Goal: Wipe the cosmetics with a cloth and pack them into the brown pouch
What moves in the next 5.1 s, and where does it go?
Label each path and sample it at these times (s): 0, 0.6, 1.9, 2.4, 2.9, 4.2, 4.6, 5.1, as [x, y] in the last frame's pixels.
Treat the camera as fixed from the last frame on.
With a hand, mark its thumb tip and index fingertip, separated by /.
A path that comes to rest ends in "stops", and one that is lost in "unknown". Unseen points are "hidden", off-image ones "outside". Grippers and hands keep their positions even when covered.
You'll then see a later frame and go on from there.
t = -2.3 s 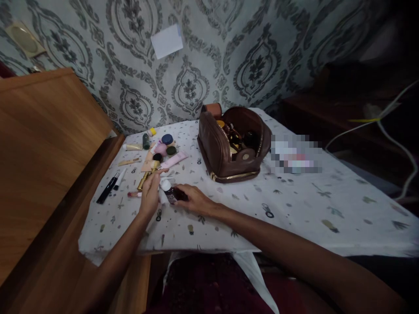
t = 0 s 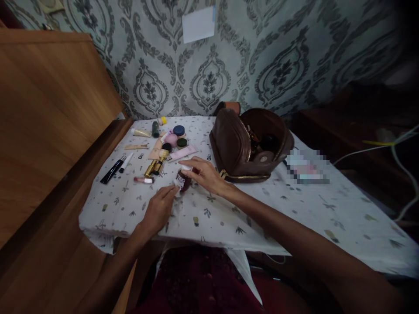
dark red bottle with white cap: [184, 179] [185, 177] [180, 168] [172, 165] [175, 172] [231, 136] [287, 118] [278, 138]
small white cloth: [177, 188] [176, 186] [171, 177] [173, 177] [171, 166] [199, 178] hidden hidden
left hand: [170, 195]/[180, 187] [169, 191]/[179, 183] [169, 188]/[179, 182] [172, 179]/[179, 173] [169, 162]/[174, 161] [204, 177]/[207, 178] [264, 173]/[270, 153] [257, 182]/[268, 166]
right hand: [182, 171]/[177, 164] [184, 167]/[181, 164] [178, 161]/[184, 166] [177, 160]/[172, 168] [170, 177]/[169, 171] [237, 119]/[240, 120] [298, 100]/[299, 101] [270, 128]/[276, 130]

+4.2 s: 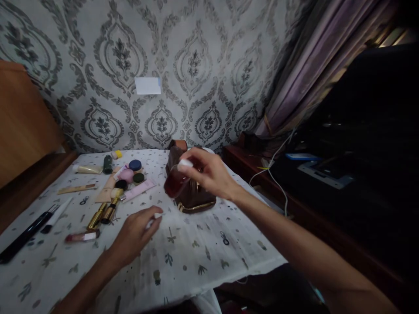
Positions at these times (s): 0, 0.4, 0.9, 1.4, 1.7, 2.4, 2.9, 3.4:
dark red bottle with white cap: [177, 179] [212, 161] [212, 173] [211, 174] [209, 179] hidden hidden hidden
left hand: [160, 217]/[163, 217] [208, 203]/[209, 185] [205, 211]/[210, 195] [205, 213]/[210, 196] [204, 215]/[210, 198] stops
right hand: [179, 166]/[182, 164] [215, 151]/[216, 150] [206, 166]/[210, 167] [206, 171]/[208, 170] [209, 178]/[208, 177] [212, 188]/[212, 188] [209, 192]/[209, 192] [209, 193]/[209, 193]

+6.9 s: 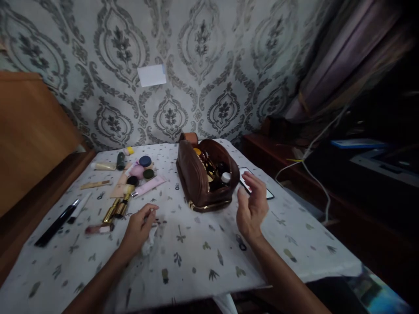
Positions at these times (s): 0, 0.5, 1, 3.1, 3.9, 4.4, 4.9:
small white cloth: [150, 238] [147, 229] [145, 231] hidden [137, 210] [133, 216] [133, 218]
slim amber bottle with gold cap: [122, 206] [122, 206] [122, 206] [145, 228] [150, 213] [149, 213] [145, 217]
left hand: [156, 212]/[160, 211] [147, 215]/[152, 214] [147, 217]/[153, 216] [139, 212]/[140, 222] [137, 202]/[140, 200] [134, 203]/[137, 212] unknown

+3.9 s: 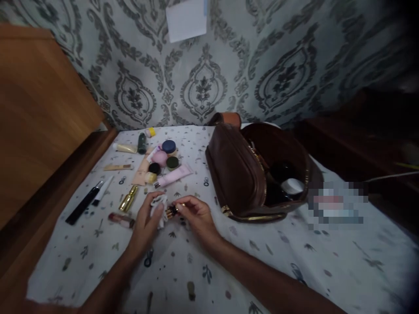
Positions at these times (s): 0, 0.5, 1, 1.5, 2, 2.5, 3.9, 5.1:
small white cloth: [160, 210] [156, 216] [156, 218] [156, 220] [167, 230] [163, 225] [169, 226] [169, 218]
slim amber bottle with gold cap: [174, 211] [173, 210] [169, 215] [173, 215] [176, 218] [173, 215] [175, 205] [175, 201]
left hand: [161, 201]/[163, 196] [157, 202]/[160, 211] unknown
right hand: [175, 206]/[174, 205] [170, 214]/[171, 206] [163, 225]/[162, 213] [164, 226]/[164, 215] [174, 228]/[171, 230] [169, 229]/[169, 230] [171, 217]/[171, 215] [181, 207]/[180, 205]

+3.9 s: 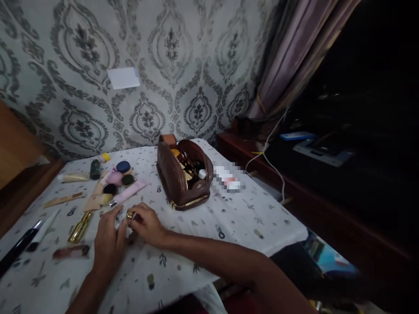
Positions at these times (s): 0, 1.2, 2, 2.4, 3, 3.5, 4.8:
small white cloth: [124, 229] [128, 228] [124, 227] [124, 228] [139, 224] [136, 226] [132, 225]
slim amber bottle with gold cap: [134, 216] [135, 212] [139, 221] [141, 219] [147, 217] [147, 219] [144, 216]
left hand: [123, 220]/[121, 207] [122, 225]/[122, 222] [121, 234]/[122, 214] [118, 230]/[122, 220] [133, 226]/[138, 216] [130, 228]/[135, 217] [127, 229]/[132, 216]
right hand: [126, 221]/[126, 219] [135, 211]/[134, 210] [143, 223]/[144, 220] [143, 223]/[143, 220] [145, 225]/[142, 219] [144, 225]/[142, 220] [143, 220]/[139, 213]

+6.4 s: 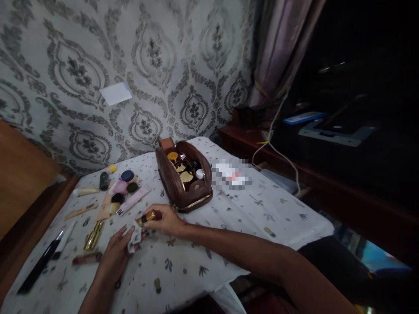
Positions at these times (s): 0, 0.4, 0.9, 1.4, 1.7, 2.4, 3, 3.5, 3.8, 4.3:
small white cloth: [134, 236] [139, 232] [140, 230] hidden hidden hidden hidden hidden hidden hidden
slim amber bottle with gold cap: [149, 217] [149, 213] [150, 218] [149, 229] [158, 212] [190, 154] [190, 164] [189, 174] hidden hidden
left hand: [135, 226]/[134, 225] [143, 226]/[144, 229] [141, 232]/[141, 215] [139, 234]/[146, 223] [140, 239]/[153, 226] [196, 208]/[191, 183] [191, 206]/[197, 191] stops
right hand: [144, 226]/[144, 217] [141, 220]/[144, 216] [146, 225]/[145, 224] [143, 238]/[143, 236] [147, 233]/[149, 233] [190, 153]/[193, 143] [189, 167]/[188, 165] [192, 175]/[193, 178] [194, 176]/[193, 179] [192, 181]/[194, 183]

